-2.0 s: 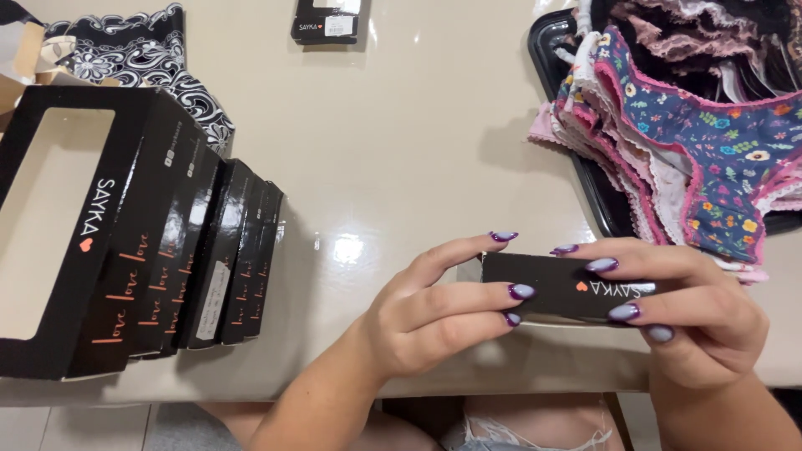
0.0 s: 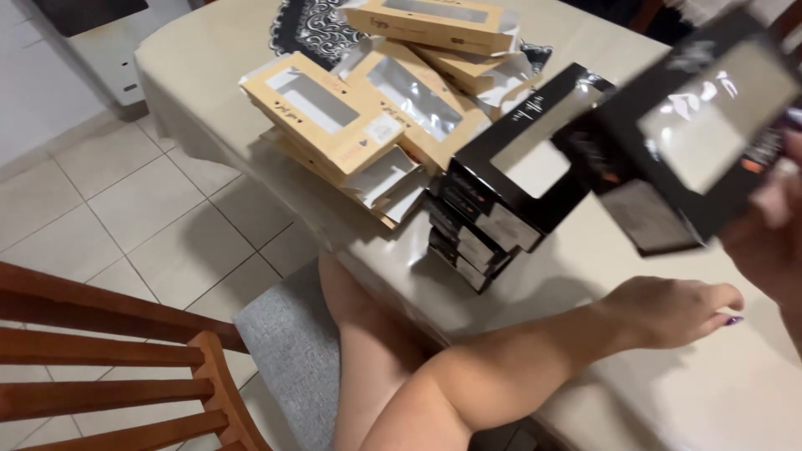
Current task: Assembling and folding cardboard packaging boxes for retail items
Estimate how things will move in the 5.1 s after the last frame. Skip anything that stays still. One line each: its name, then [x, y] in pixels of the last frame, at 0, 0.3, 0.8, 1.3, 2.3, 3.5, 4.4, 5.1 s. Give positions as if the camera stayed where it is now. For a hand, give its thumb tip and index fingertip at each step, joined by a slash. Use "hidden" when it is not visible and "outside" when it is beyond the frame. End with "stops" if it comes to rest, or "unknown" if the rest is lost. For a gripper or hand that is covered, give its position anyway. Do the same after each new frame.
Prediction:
black SAYKA window box: [695, 132] [597, 136] [563, 134] [544, 129] stops
black SAYKA window box: [683, 124] [683, 124] [683, 124] [683, 124] [737, 105] outside outside outside
left hand: [731, 321]/[731, 310] [734, 326]/[736, 316] [739, 330]/[734, 323] [733, 351]/[724, 337] [726, 306]/[713, 297] outside outside outside
right hand: [779, 143]/[788, 171] [679, 104]/[668, 117] [638, 103]/[633, 101] [677, 177]/[678, 156] [746, 162]/[760, 130] outside outside outside

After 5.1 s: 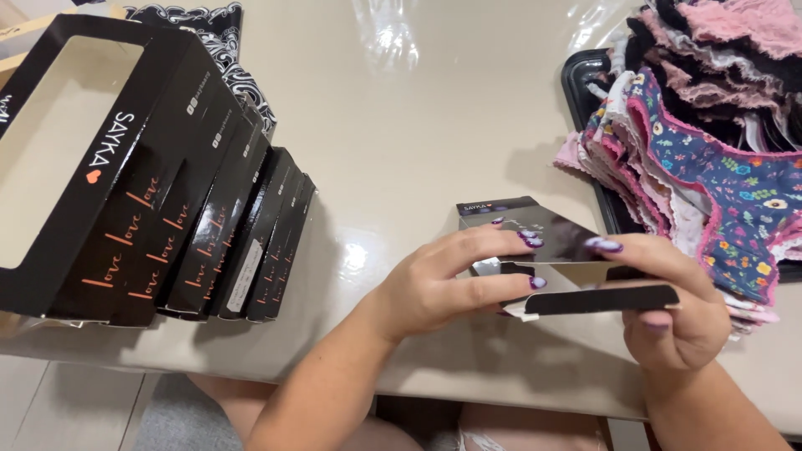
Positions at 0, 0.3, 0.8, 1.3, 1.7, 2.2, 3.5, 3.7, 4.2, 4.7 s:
black SAYKA window box: [551, 251] [553, 250] [556, 253] [552, 252] [547, 250] [552, 250] [555, 249] [558, 215] [564, 211] [512, 220]
left hand: [506, 292]/[531, 282] [508, 292]/[520, 285] [514, 305]/[522, 294] [510, 310]/[534, 282] [507, 308]/[530, 287] [505, 311]/[526, 288] [492, 290]/[514, 254] [498, 285]/[525, 269] [483, 269]/[449, 158] [480, 246]/[433, 168]
right hand: [659, 321]/[622, 295] [591, 318]/[627, 271] [560, 318]/[593, 272] [560, 323]/[580, 281] [556, 318]/[576, 286] [557, 317]/[580, 282] [585, 303]/[625, 246] [719, 279]/[660, 192] [619, 238]/[605, 186] [607, 245]/[587, 213]

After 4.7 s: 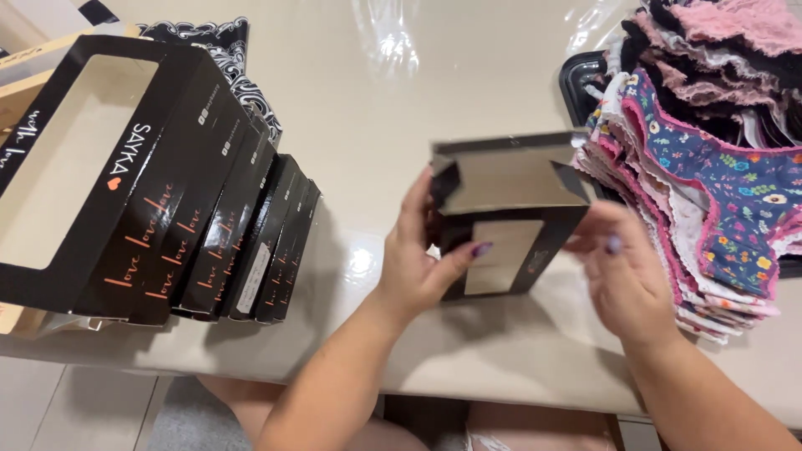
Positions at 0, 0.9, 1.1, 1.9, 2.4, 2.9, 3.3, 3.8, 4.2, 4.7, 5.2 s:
black SAYKA window box: [504, 219] [610, 277] [618, 285] [601, 287] [591, 279] [583, 262] [588, 267] [605, 271] [606, 270] [598, 271] [588, 278]
left hand: [474, 245]/[427, 171] [524, 287]/[544, 274] [531, 290]/[545, 276] [528, 298]/[556, 295] [527, 292]/[554, 287] [515, 278]/[533, 258] [517, 281]/[538, 271] [518, 285]/[530, 254] [518, 290]/[510, 263] [510, 284]/[532, 265] [518, 297]/[518, 277]
right hand: [599, 242]/[579, 211] [664, 307]/[661, 286] [696, 331]/[741, 304] [673, 326]/[651, 308] [628, 316]/[629, 289] [639, 295]/[665, 264] [644, 296]/[643, 280] [639, 302]/[683, 256] [682, 305]/[699, 263] [665, 305]/[644, 275] [630, 297]/[605, 299]

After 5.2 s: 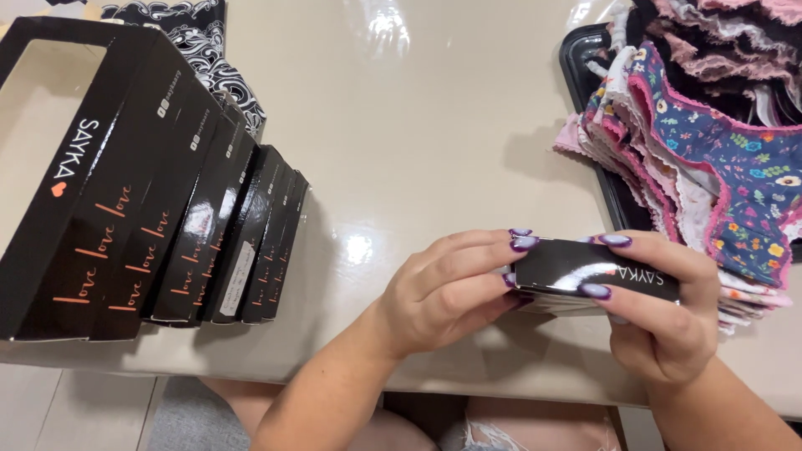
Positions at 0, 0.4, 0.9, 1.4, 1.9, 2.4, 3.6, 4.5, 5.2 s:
black SAYKA window box: [59, 178] [59, 178] [59, 178] [59, 178] [59, 178] [59, 178] [59, 178] [174, 119] outside
black SAYKA window box: [586, 273] [587, 276] [587, 273] [582, 251] [540, 230] [381, 45] [75, 113] [147, 47] outside
stack of black SAYKA boxes: [212, 229] [212, 229] [212, 229] [212, 229] [212, 229] [212, 229] [212, 229] [263, 193] [323, 51]
left hand: [510, 298]/[510, 278] [508, 298]/[520, 281] [501, 294]/[534, 287] [509, 276]/[498, 202] [453, 216]/[440, 149] [472, 213]/[483, 198] [252, 338]/[135, 335] [309, 257]/[191, 243] [366, 122]/[275, 100]
right hand: [630, 293]/[604, 295] [629, 302]/[599, 299] [631, 293]/[599, 293] [644, 288]/[685, 205] [585, 242]/[624, 160] [416, 32]/outside [574, 193]/[564, 168] [556, 266]/[549, 249] [543, 318]/[532, 292]

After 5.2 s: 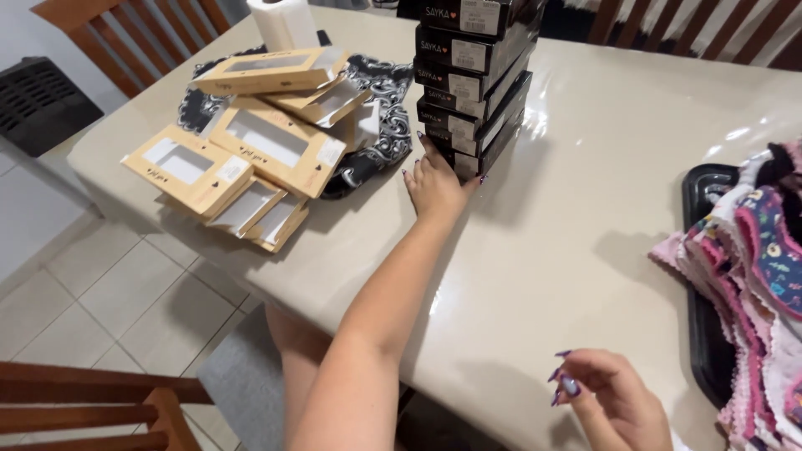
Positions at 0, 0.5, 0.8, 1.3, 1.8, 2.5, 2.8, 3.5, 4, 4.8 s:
black SAYKA window box: [474, 48] [517, 15] [517, 16] [512, 25] [507, 35] stops
black SAYKA window box: [474, 13] hidden hidden hidden hidden hidden hidden outside stops
stack of black SAYKA boxes: [470, 119] [507, 86] [508, 81] [500, 95] stops
tan kraft window box: [186, 168] [186, 168] [186, 168] [186, 168] [186, 168] [145, 127] [231, 149] [684, 270] [686, 389] [668, 325]
left hand: [480, 180]/[421, 141] [516, 148]/[457, 110] [519, 145]/[460, 104] [458, 199]/[436, 166] [228, 214]/[227, 191] [94, 146]/[87, 131] [19, 132]/outside [575, 304]/[594, 245] [592, 351]/[656, 241] [594, 304]/[615, 300]
right hand: [571, 388]/[569, 360] [559, 392]/[554, 369] [552, 386]/[549, 374] [578, 411]/[564, 391] [583, 391]/[563, 376] [547, 380]/[531, 372] [535, 381]/[519, 375] [603, 302]/[788, 299] [666, 448]/[692, 440] [709, 368]/[740, 352]

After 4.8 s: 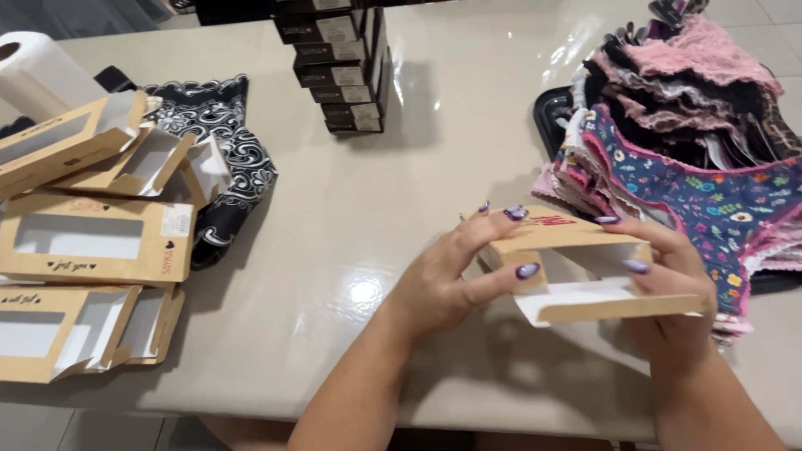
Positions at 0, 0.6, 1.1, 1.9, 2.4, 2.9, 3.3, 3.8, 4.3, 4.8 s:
tan kraft window box: [576, 263] [555, 231] [545, 224] [545, 228] [576, 171] [519, 249] [563, 259] [626, 307] [583, 293] [584, 300]
left hand: [510, 272]/[527, 269] [525, 276]/[540, 274] [523, 276]/[541, 273] [508, 261]/[528, 245] [472, 229]/[466, 189] [488, 244]/[469, 184] [515, 277]/[513, 220] [548, 307]/[557, 286] [525, 306]/[544, 283] [529, 303]/[535, 279]
right hand: [621, 290]/[640, 269] [627, 252]/[626, 232] [619, 242]/[620, 234] [636, 226]/[628, 226] [589, 251]/[590, 189] [541, 262]/[523, 251] [612, 255]/[624, 218] [696, 342]/[745, 312] [633, 330]/[620, 316] [600, 330]/[599, 322]

